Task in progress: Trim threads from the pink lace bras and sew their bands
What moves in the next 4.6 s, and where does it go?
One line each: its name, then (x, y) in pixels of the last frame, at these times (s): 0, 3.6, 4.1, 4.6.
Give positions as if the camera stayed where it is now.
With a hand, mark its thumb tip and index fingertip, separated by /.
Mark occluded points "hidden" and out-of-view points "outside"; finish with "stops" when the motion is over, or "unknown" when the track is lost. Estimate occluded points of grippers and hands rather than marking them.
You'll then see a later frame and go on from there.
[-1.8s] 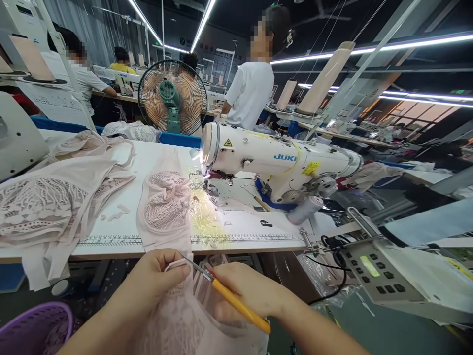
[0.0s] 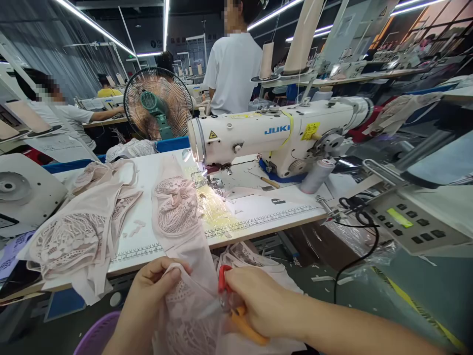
red and yellow handled scissors: (232, 307) (276, 275) (304, 254) (294, 254)
pink lace bra: (198, 316) (257, 318) (281, 286) (269, 287)
left hand: (184, 267)/(181, 274) (242, 292)/(241, 281) unknown
right hand: (226, 328)/(235, 303) (274, 290)/(273, 285) (280, 270)/(298, 266) (271, 267)/(294, 266)

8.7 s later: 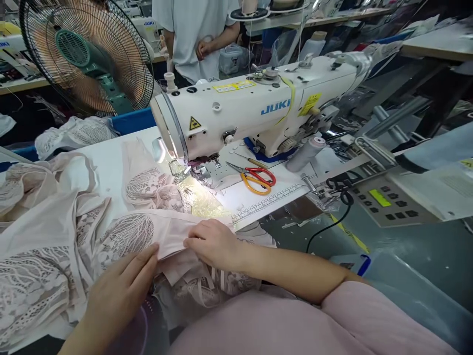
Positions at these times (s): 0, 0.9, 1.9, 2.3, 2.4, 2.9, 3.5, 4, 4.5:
pink lace bra: (152, 235) (174, 241) (168, 244) (179, 232) (181, 230) (174, 234) (173, 234) hidden hidden
pink lace bra: (150, 187) (150, 187) (150, 187) (150, 187) (150, 187) (150, 187) (150, 187) (150, 187) (157, 211)
left hand: (148, 269)/(160, 258) (170, 277)/(179, 272) (175, 268)/(180, 263) (190, 252)/(191, 247) (190, 254)/(191, 247) (186, 256)/(187, 252) (184, 260)/(185, 252) unknown
right hand: (191, 245)/(188, 245) (243, 240)/(243, 236) (231, 222)/(235, 221) (237, 209)/(238, 203) (238, 211)/(235, 201) (238, 218)/(238, 217) (240, 209)/(238, 208) (232, 234)/(229, 231) (183, 233)/(182, 222)

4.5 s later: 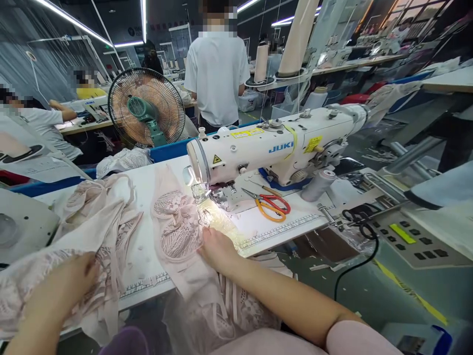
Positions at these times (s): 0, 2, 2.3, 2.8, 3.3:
pink lace bra: (180, 227) (197, 281) (202, 294) (209, 294) (200, 294)
right hand: (201, 249)/(201, 239) (197, 283)/(198, 278) (200, 283)/(209, 276) (209, 281)/(215, 270) (247, 263)/(247, 260)

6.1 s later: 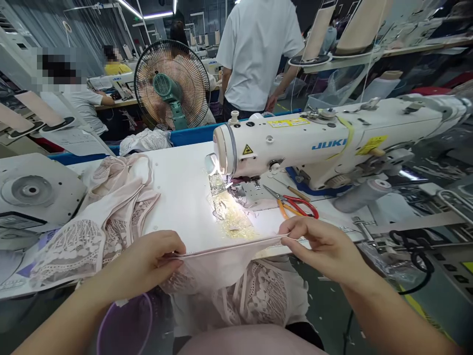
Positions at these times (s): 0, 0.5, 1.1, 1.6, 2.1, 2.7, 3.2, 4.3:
pink lace bra: (207, 268) (214, 263) (195, 232) (192, 238) (192, 234) (176, 253) (173, 267) (195, 275)
right hand: (284, 239)/(294, 246) (284, 229)/(280, 222) (263, 242)/(257, 245) (259, 261)/(255, 254) (195, 256)/(194, 252) (203, 246)/(199, 245) (210, 248)/(205, 250) (220, 249)/(226, 249)

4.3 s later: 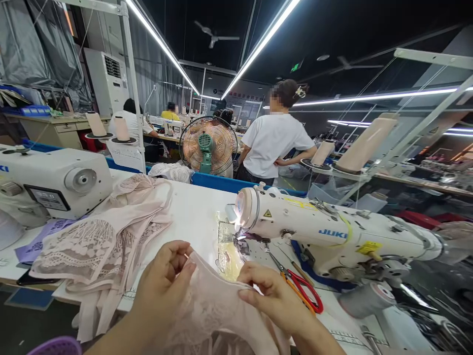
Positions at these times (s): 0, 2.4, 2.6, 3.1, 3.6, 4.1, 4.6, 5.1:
pink lace bra: (211, 311) (220, 326) (222, 332) (219, 328) (214, 288) (203, 251) (190, 274) (190, 276)
left hand: (190, 261)/(187, 248) (210, 301)/(221, 289) (219, 299)/(224, 294) (210, 300)/(209, 304) (208, 259)/(205, 265) (180, 262)/(192, 266) (166, 305)/(180, 309) (161, 304)/(182, 308)
right hand: (239, 292)/(238, 297) (214, 302)/(218, 305) (214, 310)/(220, 299) (246, 327)/(232, 308) (263, 298)/(259, 293) (258, 266)/(251, 265) (258, 321)/(251, 317) (251, 340)/(247, 331)

